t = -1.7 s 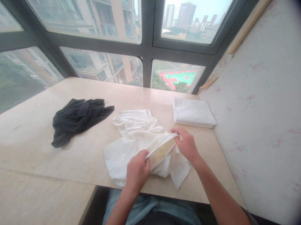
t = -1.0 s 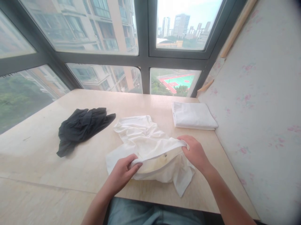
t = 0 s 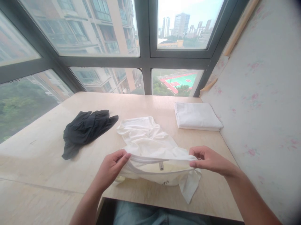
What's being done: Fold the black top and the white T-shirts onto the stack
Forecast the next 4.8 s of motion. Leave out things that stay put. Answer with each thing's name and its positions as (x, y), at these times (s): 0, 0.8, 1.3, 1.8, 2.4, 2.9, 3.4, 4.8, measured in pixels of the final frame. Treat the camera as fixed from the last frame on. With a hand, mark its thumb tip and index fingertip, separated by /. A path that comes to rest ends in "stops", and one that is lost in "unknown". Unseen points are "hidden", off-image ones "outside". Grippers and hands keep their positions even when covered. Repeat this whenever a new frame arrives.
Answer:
white T-shirt with chest lettering: (153, 156) (154, 168) (155, 154) (155, 153) (153, 154) (153, 154) (152, 154) hidden
left hand: (130, 154)/(124, 165) (110, 138)/(107, 145) (133, 134)/(128, 141) (133, 148)/(132, 150) (132, 153)/(131, 156) (135, 165)/(135, 168) (133, 162)/(132, 165) unknown
right hand: (187, 163)/(193, 163) (199, 142)/(200, 143) (187, 145)/(191, 144) (194, 138)/(195, 144) (196, 145)/(199, 149) (195, 159)/(196, 164) (197, 157)/(198, 161) unknown

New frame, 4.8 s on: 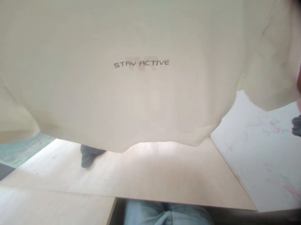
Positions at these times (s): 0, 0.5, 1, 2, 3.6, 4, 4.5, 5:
white T-shirt with chest lettering: hidden (149, 147) (155, 158) (155, 158) (153, 157) (157, 154) stops

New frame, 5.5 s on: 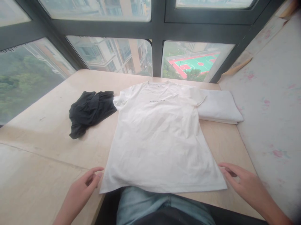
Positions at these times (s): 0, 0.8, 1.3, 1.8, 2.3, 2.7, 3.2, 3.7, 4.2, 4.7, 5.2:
left hand: (102, 175)/(103, 171) (108, 103)/(108, 99) (117, 96)/(115, 94) (113, 92)/(110, 92) (127, 93)/(127, 94) (121, 109)/(120, 104) (120, 105)/(118, 105) (119, 107)/(119, 105) (118, 107)/(120, 104) (118, 108)/(120, 105) (116, 108)/(119, 102)
right hand: (222, 171)/(218, 167) (155, 127)/(155, 118) (155, 126)/(155, 118) (155, 126)/(155, 119) (155, 126)/(155, 118) (155, 125)/(155, 118) (156, 125)/(155, 119) (156, 125)/(155, 119) (156, 125)/(155, 119) (143, 102)/(143, 101) (137, 93)/(135, 90)

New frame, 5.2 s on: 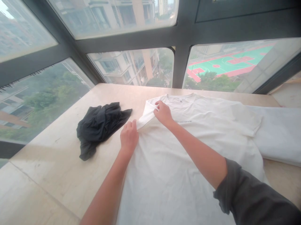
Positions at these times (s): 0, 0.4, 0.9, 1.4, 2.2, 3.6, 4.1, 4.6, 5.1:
white T-shirt with chest lettering: (186, 162) (185, 158) (180, 153) (184, 158) (185, 160) (193, 158) (193, 158) (205, 155) (205, 157)
left hand: (132, 130)/(136, 122) (139, 132)/(142, 129) (136, 133)/(139, 132) (143, 134)/(143, 127) (140, 130)/(139, 127) (143, 128)/(139, 121) (208, 147)/(211, 139) (274, 173)/(271, 154) (268, 181)/(269, 162)
right hand: (157, 111)/(155, 106) (152, 107)/(153, 105) (149, 102)/(147, 101) (154, 113)/(156, 109) (161, 110)/(160, 112) (213, 116)/(209, 110) (250, 114)/(253, 116) (255, 103)/(256, 106) (254, 99)/(253, 95)

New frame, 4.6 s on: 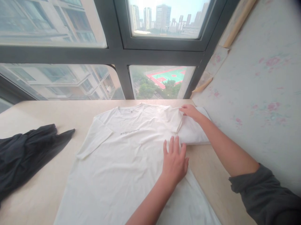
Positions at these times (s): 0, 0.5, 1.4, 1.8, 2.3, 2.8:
white T-shirt with chest lettering: (132, 166) (128, 168) (133, 163) (141, 156) (143, 154) (138, 159)
left hand: (188, 159)/(186, 145) (186, 167)/(185, 152) (154, 114)/(152, 109) (160, 108)/(159, 105) (161, 106)/(161, 103) (146, 119)/(144, 113)
right hand: (179, 110)/(181, 111) (177, 107)/(177, 104) (171, 131)/(168, 122) (169, 130)/(162, 130) (180, 129)/(177, 128) (180, 123)/(178, 124)

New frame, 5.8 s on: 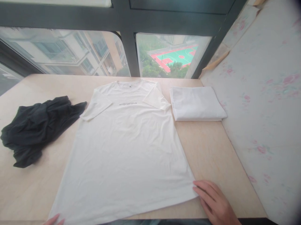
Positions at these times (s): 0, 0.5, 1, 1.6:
right hand: (203, 197)/(193, 190) (206, 202)/(198, 198) (179, 156)/(172, 149) (164, 102)/(162, 102)

